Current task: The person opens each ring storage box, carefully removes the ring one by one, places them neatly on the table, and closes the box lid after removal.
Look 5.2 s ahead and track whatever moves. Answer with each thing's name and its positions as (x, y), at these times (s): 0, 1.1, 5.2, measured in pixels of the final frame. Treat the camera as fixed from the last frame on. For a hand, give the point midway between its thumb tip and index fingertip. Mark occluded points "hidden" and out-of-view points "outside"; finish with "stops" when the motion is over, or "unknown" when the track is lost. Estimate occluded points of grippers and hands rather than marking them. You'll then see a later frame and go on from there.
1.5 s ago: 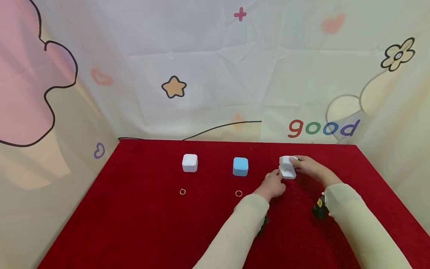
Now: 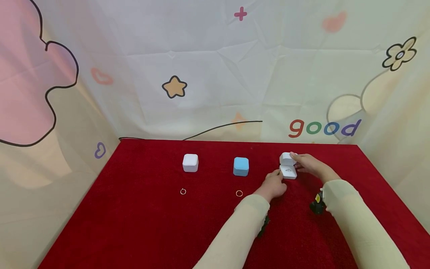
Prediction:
right hand: (288, 155) (295, 156) (289, 168)

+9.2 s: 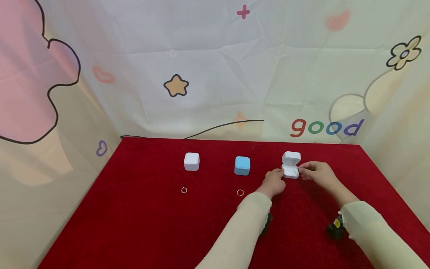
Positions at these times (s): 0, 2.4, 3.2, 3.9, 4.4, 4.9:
silver ring: (296, 170) (296, 191) (297, 196) stops
right hand: (295, 168) (295, 188) (295, 192) stops

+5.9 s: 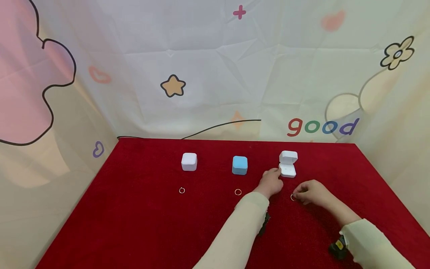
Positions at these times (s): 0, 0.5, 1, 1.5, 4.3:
right hand: (291, 193) (291, 193) (291, 192) (294, 184) (288, 157)

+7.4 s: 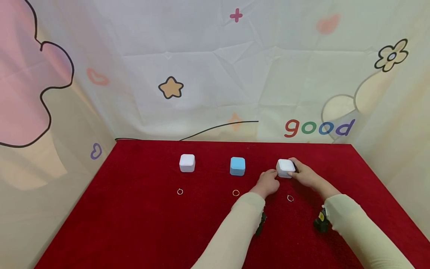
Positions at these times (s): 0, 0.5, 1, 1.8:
right hand: (284, 166) (283, 166) (285, 166) (292, 164)

